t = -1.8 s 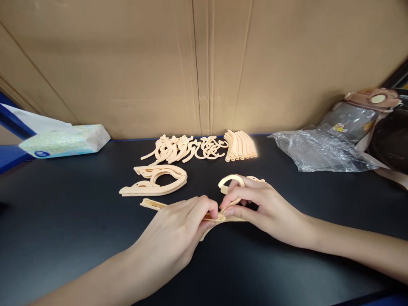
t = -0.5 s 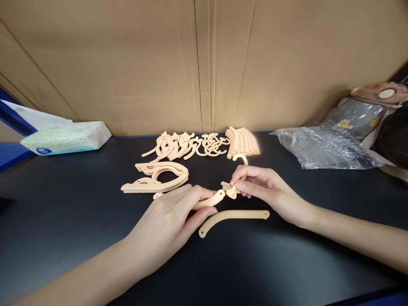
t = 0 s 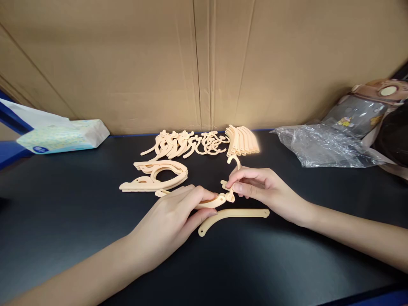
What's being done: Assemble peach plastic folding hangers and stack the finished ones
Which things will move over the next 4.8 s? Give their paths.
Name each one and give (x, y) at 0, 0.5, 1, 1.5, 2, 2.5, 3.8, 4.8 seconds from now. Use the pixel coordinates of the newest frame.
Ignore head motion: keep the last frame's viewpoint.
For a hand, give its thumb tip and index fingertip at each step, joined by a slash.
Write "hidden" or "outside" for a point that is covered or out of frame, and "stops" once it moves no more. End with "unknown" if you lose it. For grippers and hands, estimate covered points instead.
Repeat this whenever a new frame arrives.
peach plastic hanger hook: (238, 167) (237, 170) (238, 170) (240, 170) (242, 170) (245, 169) stops
right hand: (232, 186)/(226, 190) (230, 188)/(225, 192) (228, 188)/(226, 195) (229, 190)/(226, 196) (230, 189)/(227, 194) (231, 189)/(228, 195) stops

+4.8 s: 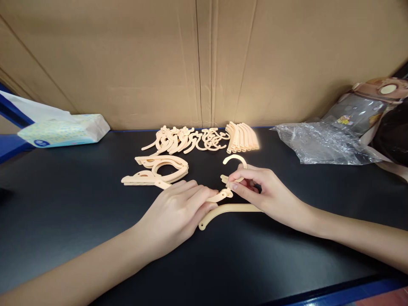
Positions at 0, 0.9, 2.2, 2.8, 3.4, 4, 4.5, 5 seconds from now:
peach plastic hanger hook: (245, 166) (233, 172) (212, 175) (215, 178) (217, 178) (218, 176) (220, 176) (222, 180)
peach curved hanger arm: (193, 196) (178, 209) (175, 229) (169, 236) (175, 235) (175, 231) stops
peach curved hanger arm: (231, 207) (231, 207) (235, 211) (234, 208) (238, 213) stops
left hand: (212, 200)/(215, 199) (219, 203)/(221, 208) (213, 190)/(214, 202) (215, 198)/(218, 208) (218, 203)/(222, 211) (216, 198)/(223, 204) (217, 197)/(223, 204) (220, 203)/(223, 221)
right hand: (230, 184)/(227, 191) (228, 204)/(217, 193) (225, 218)/(233, 212) (225, 213)/(231, 206) (224, 223)/(227, 209) (223, 222)/(233, 215) (225, 220)/(230, 215) (225, 219)/(232, 214)

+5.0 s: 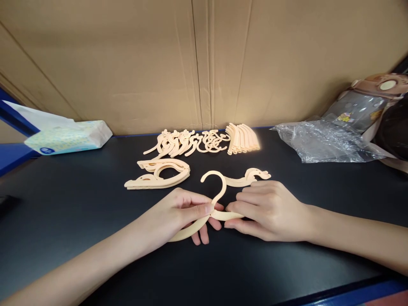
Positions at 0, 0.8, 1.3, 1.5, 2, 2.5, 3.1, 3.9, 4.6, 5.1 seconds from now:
peach plastic hanger hook: (224, 182) (224, 181) (221, 177) (215, 183) (235, 195) (242, 196) (243, 195) (244, 194) (249, 203) (241, 193)
peach curved hanger arm: (180, 234) (182, 233) (186, 235) (212, 241) (238, 222) (249, 221) (250, 223) (252, 217) (245, 218) (248, 219)
peach curved hanger arm: (240, 214) (231, 182) (225, 182) (224, 184) (242, 186) (247, 189) (251, 187) (252, 186) (239, 186) (238, 187)
peach notched hanger end piece: (248, 175) (248, 175) (248, 175) (248, 175) (248, 175) (248, 175) (248, 175) (244, 174) (233, 204) (209, 193)
left hand: (223, 205)/(226, 223) (222, 208)/(226, 223) (225, 210)/(225, 227) (230, 229)/(228, 231) (221, 224)/(226, 221) (221, 223)/(231, 220) (218, 220)/(235, 214) (222, 218)/(234, 212) (223, 218)/(230, 193) (207, 197)/(214, 199)
right hand: (228, 221)/(235, 216) (228, 209)/(225, 192) (228, 213)/(220, 196) (230, 210)/(229, 203) (254, 192)/(247, 190) (255, 191)/(258, 192) (268, 178)/(270, 175) (265, 176)/(269, 178) (243, 200)/(249, 203) (239, 222)/(249, 216)

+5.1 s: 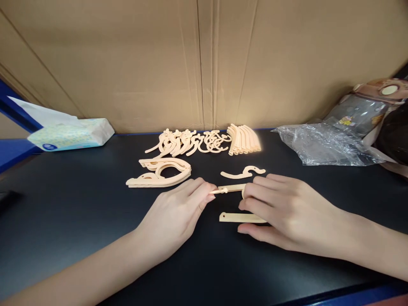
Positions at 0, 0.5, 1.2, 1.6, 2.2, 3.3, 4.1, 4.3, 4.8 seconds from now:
peach plastic hanger hook: (243, 193) (240, 193) (242, 171) (240, 172) (240, 177) stops
peach curved hanger arm: (250, 218) (248, 228) (247, 200) (245, 201) (246, 207) (245, 212) stops
peach curved hanger arm: (240, 187) (245, 183) (247, 163) (246, 164) (246, 167) stops
peach notched hanger end piece: (212, 192) (208, 186) (210, 188) (213, 202) (210, 213) (211, 220) stops
left hand: (209, 196)/(216, 199) (206, 190)/(212, 193) (207, 190)/(207, 203) (213, 201)/(215, 211) (225, 218)/(205, 223) (219, 223)/(207, 228) (223, 221)/(207, 228) (225, 224)/(207, 230) (227, 226)/(207, 232)
right hand: (241, 222)/(251, 216) (247, 233)/(255, 241) (240, 206)/(244, 207) (238, 206)/(238, 204) (238, 214)/(239, 208) (236, 223)/(232, 210) stops

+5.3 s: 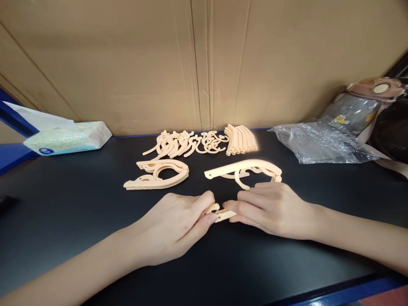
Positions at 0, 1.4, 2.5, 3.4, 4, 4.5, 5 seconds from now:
peach plastic hanger hook: (237, 174) (232, 182) (233, 184) (232, 187) stops
peach curved hanger arm: (242, 209) (240, 212) (241, 214) (243, 216) (241, 218) stops
peach curved hanger arm: (242, 165) (238, 174) (239, 174) (239, 178) stops
peach notched hanger end piece: (209, 209) (210, 222) hidden hidden hidden (209, 231) (198, 227)
left hand: (214, 213)/(201, 226) (217, 224)/(200, 225) (218, 226)/(200, 225) (218, 226)/(202, 229) (216, 226)/(200, 232) (217, 232)/(202, 234) (223, 231)/(208, 234)
right hand: (232, 216)/(232, 208) (232, 223)/(228, 216) (233, 223)/(227, 216) (232, 222)/(228, 224) (231, 225)/(225, 222) (231, 225)/(224, 219) (229, 229)/(230, 222)

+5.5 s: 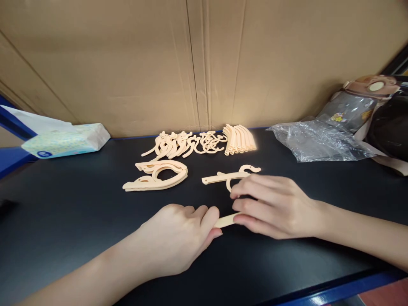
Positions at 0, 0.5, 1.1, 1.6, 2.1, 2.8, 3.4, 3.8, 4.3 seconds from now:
peach plastic hanger hook: (228, 183) (228, 182) (229, 176) (230, 174) (230, 175) (227, 182) (221, 193) (215, 201) (210, 206)
peach curved hanger arm: (237, 218) (241, 225) (236, 221) (235, 224) (238, 224) (232, 212) (225, 212) (201, 227) (193, 210)
peach curved hanger arm: (233, 176) (234, 174) (236, 169) (239, 168) (238, 168) (234, 176) (229, 185) (227, 216) (213, 224)
peach notched hanger end piece: (186, 223) (175, 219) (208, 200) (226, 213) (230, 217) (220, 204) (215, 194) (206, 195) (208, 196)
left hand: (214, 228)/(203, 234) (219, 244)/(204, 241) (206, 208)/(222, 198) (211, 209)/(217, 199) (218, 225)/(218, 216) (213, 211)/(217, 201) (202, 194)/(193, 204) (208, 201)/(197, 196) (198, 199)/(203, 197)
right hand: (237, 218)/(239, 211) (239, 182)/(235, 183) (246, 178)/(235, 177) (246, 177)/(236, 177) (246, 176)/(236, 177) (243, 179)/(235, 183) (237, 201)/(229, 195) (234, 262)/(221, 216) (228, 233)/(219, 206)

